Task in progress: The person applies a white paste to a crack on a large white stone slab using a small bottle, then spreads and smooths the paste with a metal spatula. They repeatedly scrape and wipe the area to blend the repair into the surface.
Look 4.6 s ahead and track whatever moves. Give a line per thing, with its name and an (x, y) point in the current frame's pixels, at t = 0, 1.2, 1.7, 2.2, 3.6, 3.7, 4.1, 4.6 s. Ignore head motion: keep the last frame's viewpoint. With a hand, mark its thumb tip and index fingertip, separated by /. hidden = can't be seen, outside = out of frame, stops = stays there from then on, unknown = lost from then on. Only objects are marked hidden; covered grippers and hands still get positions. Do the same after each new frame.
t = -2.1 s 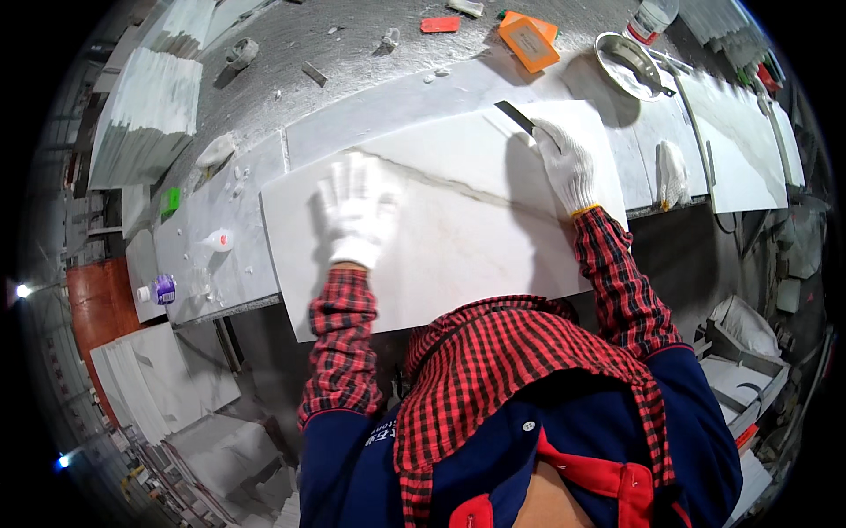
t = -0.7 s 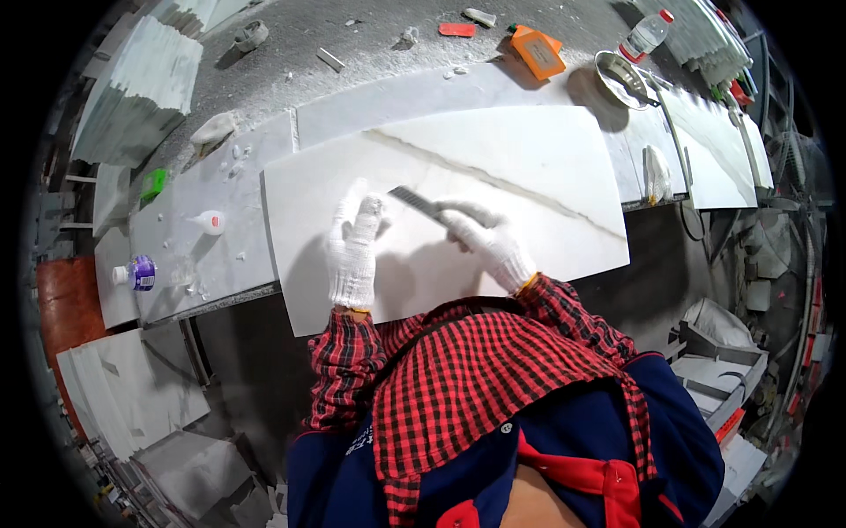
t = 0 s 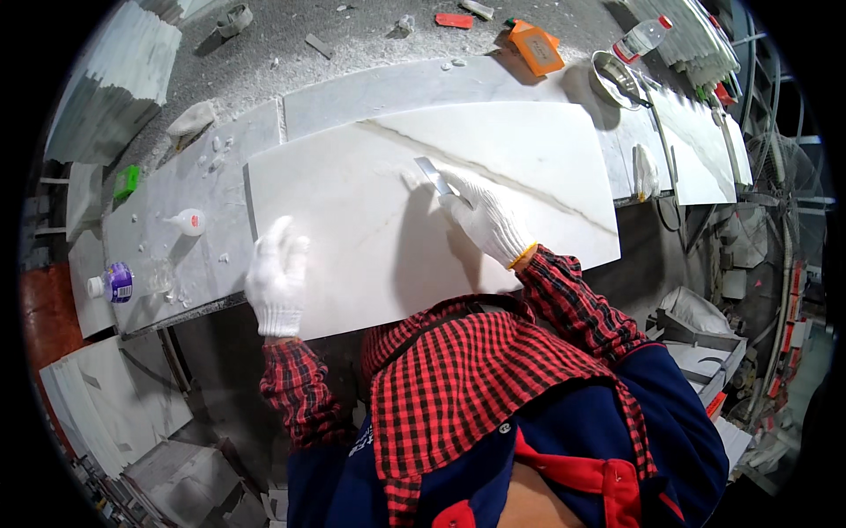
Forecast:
flat metal scraper blade: (435, 178) (425, 173) (388, 168) (394, 193) (400, 165) (414, 166) (414, 166) (390, 163)
left hand: (303, 243)/(284, 224) (291, 262)/(245, 240) (291, 262)/(247, 240) (289, 256)/(242, 235) (294, 262)/(253, 238) stops
right hand: (446, 198)/(444, 168) (430, 191)/(426, 156) (406, 190)/(390, 159) (406, 225)/(396, 189) (412, 189)/(409, 162) (416, 187)/(414, 156) (422, 187)/(405, 146) (404, 191)/(402, 171)

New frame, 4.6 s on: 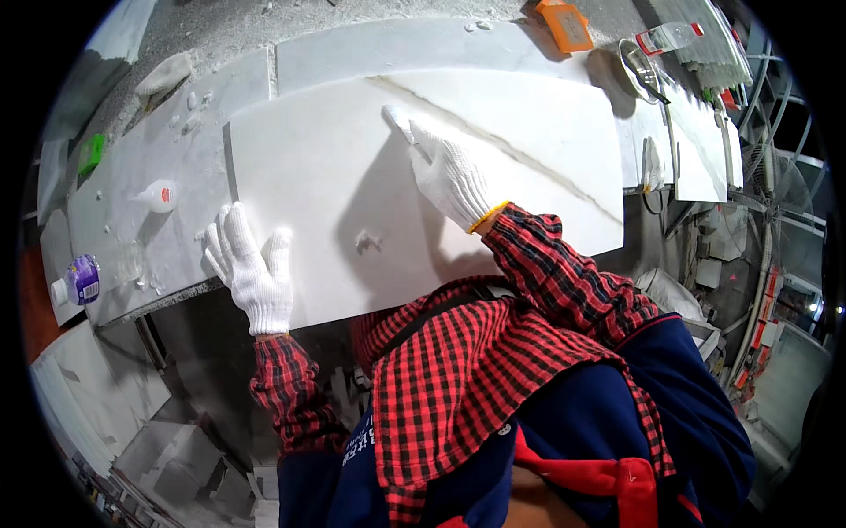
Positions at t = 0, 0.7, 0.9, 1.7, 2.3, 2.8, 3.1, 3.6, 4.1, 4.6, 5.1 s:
flat metal scraper blade: (399, 125) (396, 124) (403, 125) (332, 208) (435, 137) (402, 137) (398, 121) (411, 121) (391, 123) (400, 122) (345, 166)
left hand: (281, 233)/(234, 207) (280, 232)/(236, 205) (279, 232)/(236, 205) (298, 229)/(228, 209) (269, 238)/(227, 211) stops
right hand: (414, 159)/(411, 136) (412, 157)/(407, 126) (418, 153)/(413, 123) (359, 242)/(338, 200) (443, 163)/(438, 127) (423, 164)/(407, 122) (413, 151)/(408, 118) (418, 150)/(410, 116) (407, 148)/(395, 113) (417, 153)/(407, 117) (365, 201)/(349, 163)

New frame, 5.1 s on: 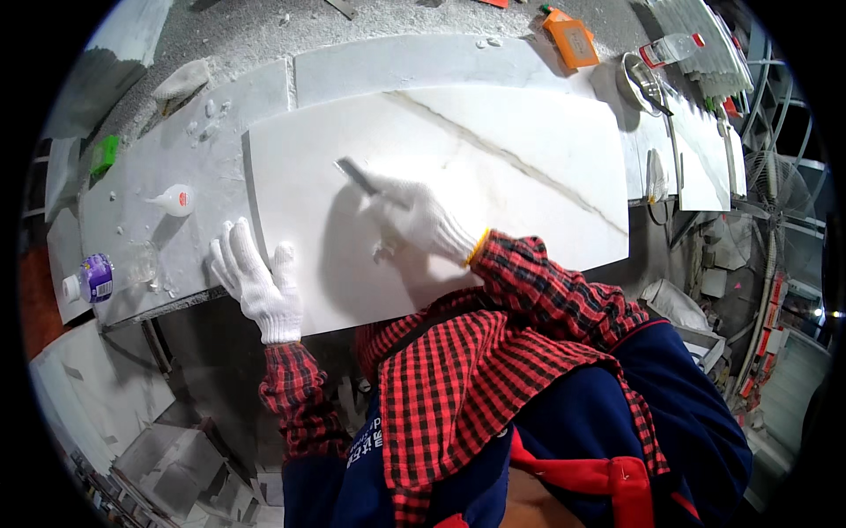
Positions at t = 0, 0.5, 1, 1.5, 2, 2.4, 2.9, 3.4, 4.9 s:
flat metal scraper blade: (358, 177) (412, 183) (450, 156) (407, 157) (402, 136) (402, 137) (399, 139) (405, 140) (387, 138)
left hand: (285, 244)/(238, 222) (299, 262)/(243, 230) (280, 266)/(241, 242) (279, 266)/(243, 241) (280, 268)/(241, 242) (283, 268)/(243, 242) (282, 268)/(243, 243) (284, 266)/(245, 240) (277, 283)/(242, 267)
right hand: (378, 211)/(362, 174) (435, 218)/(423, 187) (463, 182)/(457, 139) (430, 183)/(412, 144) (416, 166)/(410, 134) (419, 167)/(404, 131) (414, 166)/(405, 140) (424, 175)/(411, 147) (413, 161)/(401, 140)

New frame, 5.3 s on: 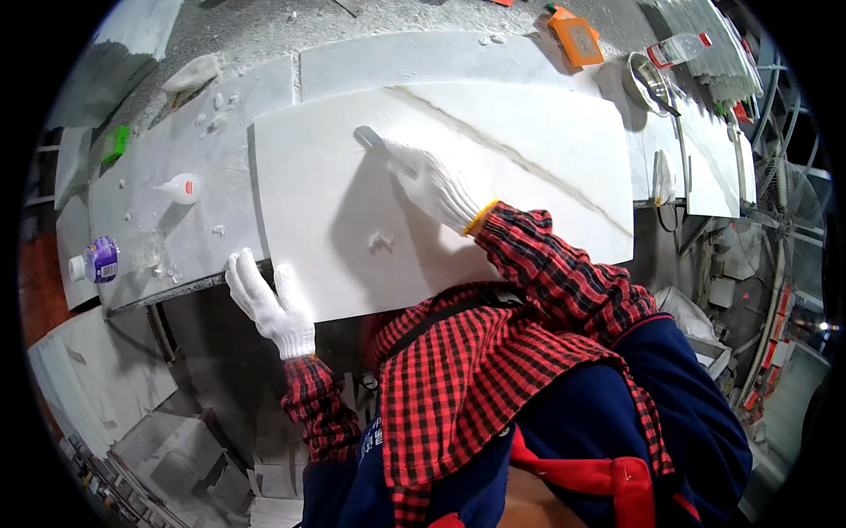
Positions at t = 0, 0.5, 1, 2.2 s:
flat metal scraper blade: (374, 144) (437, 139) (421, 126) (458, 180)
right hand: (401, 167)/(378, 137) (459, 163)/(448, 133) (429, 154)/(421, 127) (477, 206)/(471, 175)

